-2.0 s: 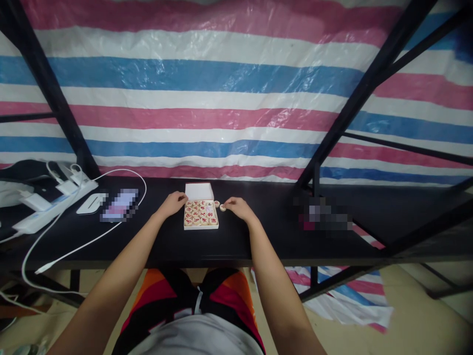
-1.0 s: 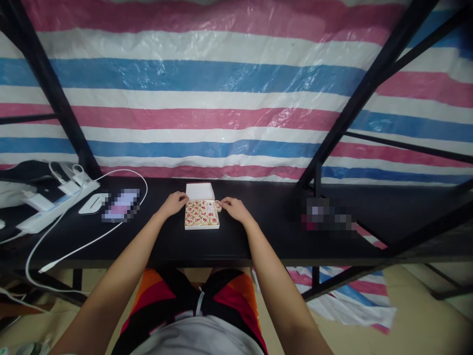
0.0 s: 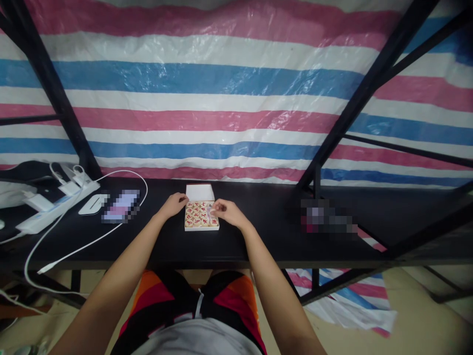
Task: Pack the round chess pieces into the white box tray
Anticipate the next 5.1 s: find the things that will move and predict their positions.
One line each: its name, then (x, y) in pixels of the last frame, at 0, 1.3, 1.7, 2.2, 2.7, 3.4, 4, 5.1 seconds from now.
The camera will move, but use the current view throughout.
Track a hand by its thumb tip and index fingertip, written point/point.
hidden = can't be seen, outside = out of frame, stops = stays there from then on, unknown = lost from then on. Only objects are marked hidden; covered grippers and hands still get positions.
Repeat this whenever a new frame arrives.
round wooden chess piece: (214, 222) (214, 222) (213, 220) (215, 219) (226, 213) (223, 220) stops
right hand: (212, 212)/(213, 211) (216, 213)/(217, 212) (212, 223)/(212, 221) (212, 224)/(213, 220) (226, 209)/(228, 211) (221, 216)/(225, 214) (226, 211)/(223, 214) (208, 221)/(208, 216)

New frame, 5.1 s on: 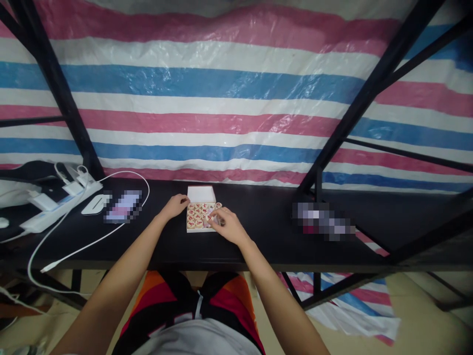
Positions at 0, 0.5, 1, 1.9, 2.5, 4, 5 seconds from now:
round wooden chess piece: (208, 219) (228, 202) (223, 204) stops
round wooden chess piece: hidden hidden hidden hidden (208, 219) hidden (226, 211)
round wooden chess piece: hidden hidden hidden hidden hidden (206, 212) (236, 216)
right hand: (210, 222)/(209, 217) (228, 203)/(227, 203) (230, 208)/(217, 200) (221, 207)/(218, 204) (207, 221)/(206, 218) (209, 216)/(205, 210) (235, 218)/(232, 205)

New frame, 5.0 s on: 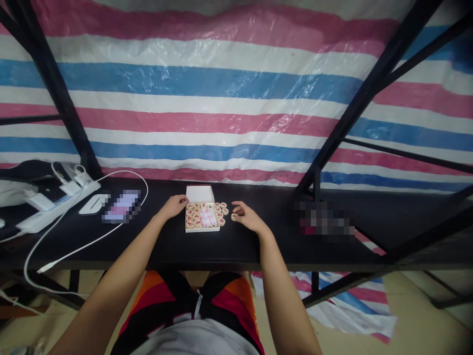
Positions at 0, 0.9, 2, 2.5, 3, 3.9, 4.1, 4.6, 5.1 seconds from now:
round wooden chess piece: hidden hidden (236, 217) (231, 221) stops
right hand: (234, 217)/(231, 205) (218, 211)/(217, 208) (239, 216)/(236, 209) (234, 220)/(230, 212) (228, 216)/(224, 212) (233, 203)/(232, 201) (231, 206)/(230, 205) (224, 202)/(223, 200) (200, 221)/(197, 223)

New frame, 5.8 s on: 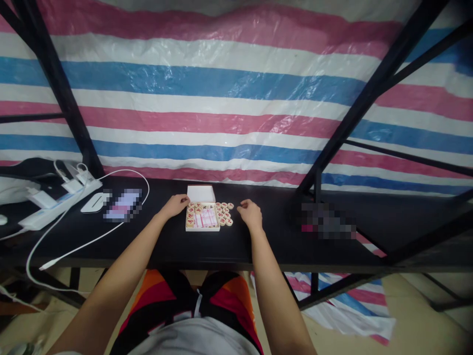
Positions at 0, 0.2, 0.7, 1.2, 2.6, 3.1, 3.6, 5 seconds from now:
round wooden chess piece: hidden hidden hidden hidden hidden (199, 214) (238, 205) (235, 215)
right hand: (240, 208)/(240, 205) (239, 208)/(238, 207) (237, 206)/(234, 206) (217, 207)/(213, 206) (218, 212)/(205, 208) (203, 220)/(197, 220) (237, 205)/(236, 198) (240, 208)/(237, 208)

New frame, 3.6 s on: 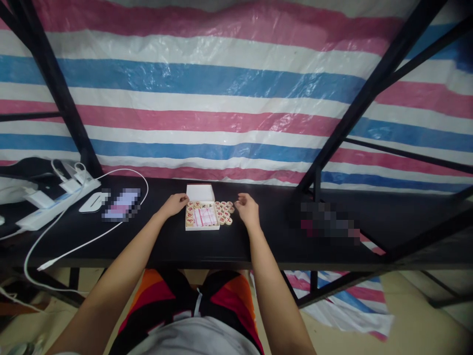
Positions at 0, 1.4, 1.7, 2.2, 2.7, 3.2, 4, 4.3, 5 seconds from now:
round wooden chess piece: (237, 204) (234, 215) stops
round wooden chess piece: hidden hidden hidden hidden (197, 206) (196, 207) (237, 221) stops
right hand: (236, 204)/(235, 197) (239, 207)/(236, 207) (209, 208)/(206, 204) (201, 213)/(198, 211) (199, 209)/(199, 207) (196, 210)/(195, 208) (237, 222)/(237, 224) (240, 224)/(236, 221) (190, 221)/(190, 223)

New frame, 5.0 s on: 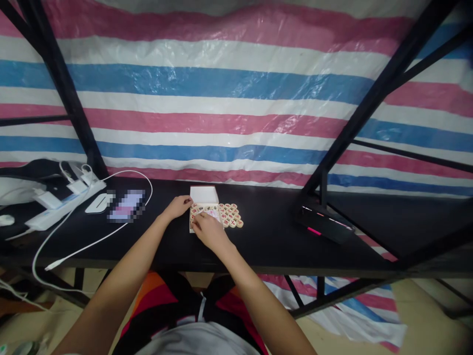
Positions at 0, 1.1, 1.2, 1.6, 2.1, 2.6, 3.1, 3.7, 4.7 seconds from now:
round wooden chess piece: (194, 222) (240, 206) stops
round wooden chess piece: hidden hidden hidden hidden (195, 223) (197, 217) (247, 208) (242, 212) (242, 212)
right hand: (194, 223)/(194, 225) (241, 205)/(241, 204) (241, 205)/(241, 204) (241, 205)/(240, 203) (198, 226)/(194, 224) (196, 220)/(196, 221) (246, 207)/(246, 204) (251, 212)/(241, 205) (248, 211)/(241, 206)

